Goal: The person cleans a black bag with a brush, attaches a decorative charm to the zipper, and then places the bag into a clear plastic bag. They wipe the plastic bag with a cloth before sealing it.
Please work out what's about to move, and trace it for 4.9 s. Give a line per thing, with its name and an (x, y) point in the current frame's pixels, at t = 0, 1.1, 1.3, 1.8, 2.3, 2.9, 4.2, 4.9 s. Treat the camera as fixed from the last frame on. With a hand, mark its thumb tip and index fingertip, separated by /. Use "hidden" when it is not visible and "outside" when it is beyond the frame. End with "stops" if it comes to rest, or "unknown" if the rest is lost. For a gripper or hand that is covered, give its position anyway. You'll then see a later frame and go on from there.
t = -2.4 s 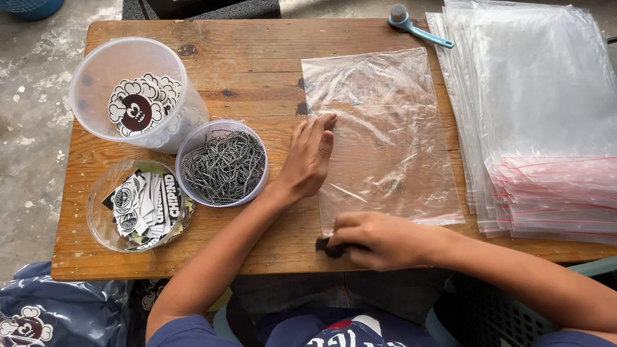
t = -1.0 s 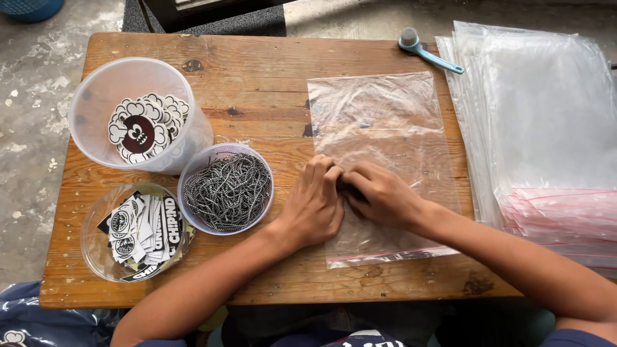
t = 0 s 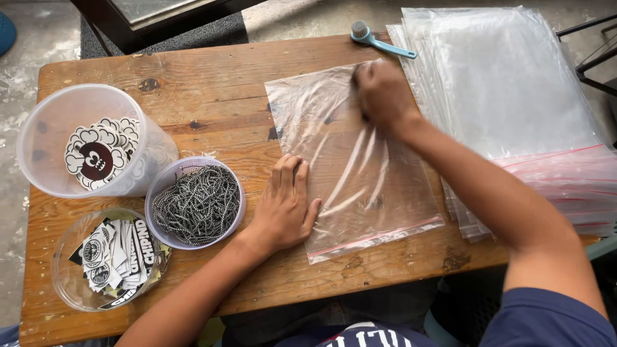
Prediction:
clear plastic zip bag: (351, 162) (351, 162) (351, 162) (351, 162) (351, 162) (418, 141) (349, 160) (349, 160)
small black cloth: (359, 87) (331, 197) (375, 187) (333, 194) (379, 198) (462, 180) (333, 160) (339, 179)
left hand: (320, 202)/(307, 163) (325, 209)/(328, 186) (331, 218)/(330, 188) (314, 196)/(323, 168) (321, 229)/(325, 203) (292, 138)/(302, 157) (318, 180)/(309, 141) (329, 203)/(323, 154)
right hand: (373, 80)/(369, 85) (347, 212)/(346, 202) (389, 205)/(387, 197) (340, 211)/(336, 203) (384, 205)/(381, 196) (476, 171)/(445, 165) (346, 171)/(339, 165) (344, 195)/(338, 186)

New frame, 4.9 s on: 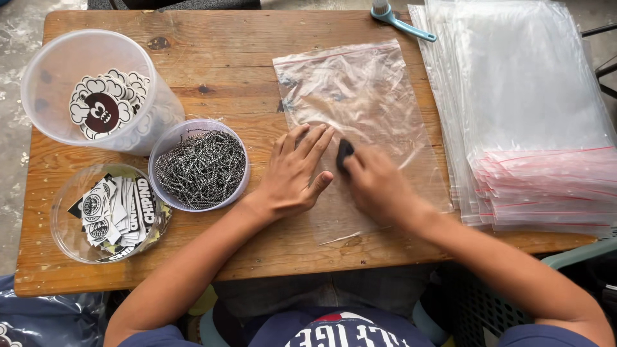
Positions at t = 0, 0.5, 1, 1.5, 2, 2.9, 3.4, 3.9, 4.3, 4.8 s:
small black cloth: (345, 157) (349, 167) (279, 62) (324, 152) (338, 80) (364, 134) (368, 175) (403, 185) (354, 172) (398, 167)
left hand: (335, 178)/(332, 130) (320, 195)/(316, 133) (325, 213)/(296, 127) (324, 209)/(298, 134) (323, 199)/(307, 138) (336, 216)/(324, 151) (342, 216)/(340, 159) (342, 215)/(343, 161) (327, 185)/(333, 145) (333, 201)/(348, 160)
right hand: (349, 174)/(344, 164) (356, 186)/(352, 169) (284, 72)/(283, 61) (330, 167)/(327, 154) (343, 102)/(345, 86) (368, 154)/(368, 141) (378, 196)/(376, 188) (409, 211)/(410, 201) (362, 193)/(365, 186) (403, 178)/(399, 161)

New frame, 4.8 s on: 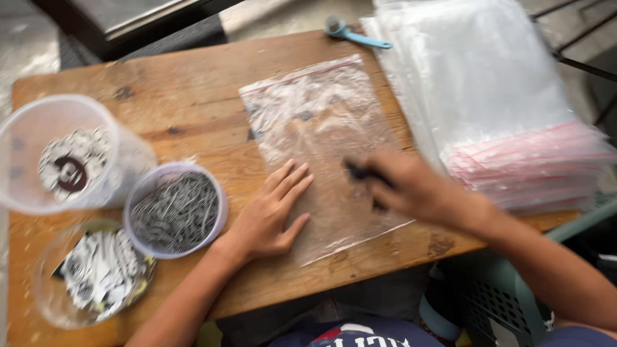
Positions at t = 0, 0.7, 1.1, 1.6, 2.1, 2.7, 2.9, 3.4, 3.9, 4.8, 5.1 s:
clear plastic zip bag: (328, 156) (368, 163) (307, 138) (317, 137) (327, 135) (332, 132) (316, 137) (312, 152) (294, 124) stops
small black cloth: (366, 175) (500, 99) stops
light blue brush: (355, 37) (355, 37) (355, 37) (355, 37) (344, 28) (452, 55) (456, 63) stops
left hand: (308, 220)/(315, 178) (306, 195)/(309, 194) (189, 140)/(159, 108) (319, 222)/(314, 206) (335, 235)/(322, 209) (330, 214)/(320, 219) (318, 210)/(310, 214) (275, 238)/(279, 204) (425, 252)/(420, 220) (569, 299)/(568, 277) outside
right hand: (370, 187)/(363, 172) (413, 201)/(389, 138) (387, 141)/(383, 144) (373, 114)/(391, 110) (369, 43)/(362, 43) (453, 76)/(468, 72) (367, 167)/(368, 138) (402, 182)/(392, 158) (488, 264)/(494, 235) outside outside

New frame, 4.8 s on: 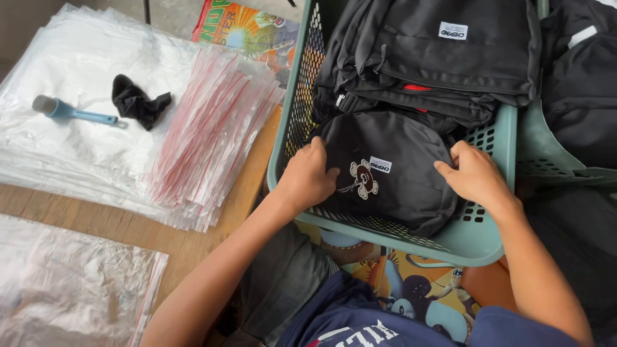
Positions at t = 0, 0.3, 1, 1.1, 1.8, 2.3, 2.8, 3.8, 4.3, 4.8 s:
clear plastic zip bag: (63, 289) (63, 289) (63, 289) (63, 289) (63, 289) (63, 289) (55, 303) (18, 286) (10, 288) outside
black bag with charm: (388, 172) (380, 173) outside outside outside outside outside (68, 343) (121, 315) (105, 307)
left hand: (337, 172)/(320, 161) (285, 160)/(277, 133) outside outside outside outside outside (68, 337)/(35, 317) outside outside
right hand: (438, 164)/(457, 169) (445, 143)/(461, 143) (165, 304)/(173, 278) (156, 317)/(166, 290) (92, 281)/(108, 255) outside outside/(7, 322) (67, 336)/(7, 327) (128, 310)/(81, 298) (93, 293)/(43, 284)

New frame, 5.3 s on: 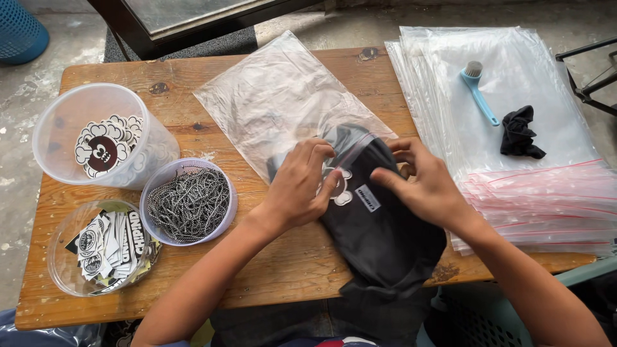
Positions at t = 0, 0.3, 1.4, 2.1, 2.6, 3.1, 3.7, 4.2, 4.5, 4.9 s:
clear plastic zip bag: (292, 116) (289, 116) (329, 122) (331, 123) (333, 125) (332, 125) (331, 125) (336, 129) stops
black bag with charm: (371, 212) (354, 214) (356, 212) (350, 205) (347, 194) (345, 186) (342, 176) (341, 157) (341, 155) (342, 142)
left hand: (340, 171)/(332, 157) (337, 186)/(336, 152) (339, 207)/(337, 166) (336, 235)/(329, 166) (334, 218)/(327, 167) (338, 244)/(329, 177) (338, 239)/(308, 168) (329, 224)/(314, 181) (313, 226)/(309, 188) (313, 206)/(304, 187)
right hand: (373, 173)/(388, 149) (382, 162)/(396, 140) (402, 188)/(411, 175) (400, 189)/(405, 167) (400, 190)/(411, 171) (393, 201)/(407, 187) (395, 190)/(405, 180) (400, 190)/(414, 189) (389, 204)/(403, 167) (395, 183)/(408, 170)

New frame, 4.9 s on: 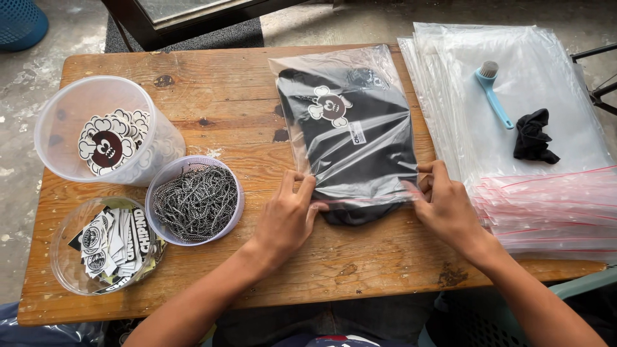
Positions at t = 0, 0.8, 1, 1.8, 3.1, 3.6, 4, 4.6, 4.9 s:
black bag with charm: (353, 143) (350, 134) (352, 131) (351, 131) (342, 127) stops
left hand: (322, 208)/(313, 188) (309, 215)/(312, 199) (299, 204)/(301, 183) (301, 202)/(300, 192) (321, 234)/(294, 212) (338, 204)/(338, 163) (310, 220)/(306, 175) outside/(10, 277) outside
right hand: (406, 186)/(419, 172) (384, 199)/(412, 184) (381, 201)/(410, 177) (384, 194)/(396, 185) (393, 219)/(397, 205) (370, 195)/(379, 151) (358, 199)/(360, 155) (118, 263)/(109, 255) (95, 279)/(91, 258)

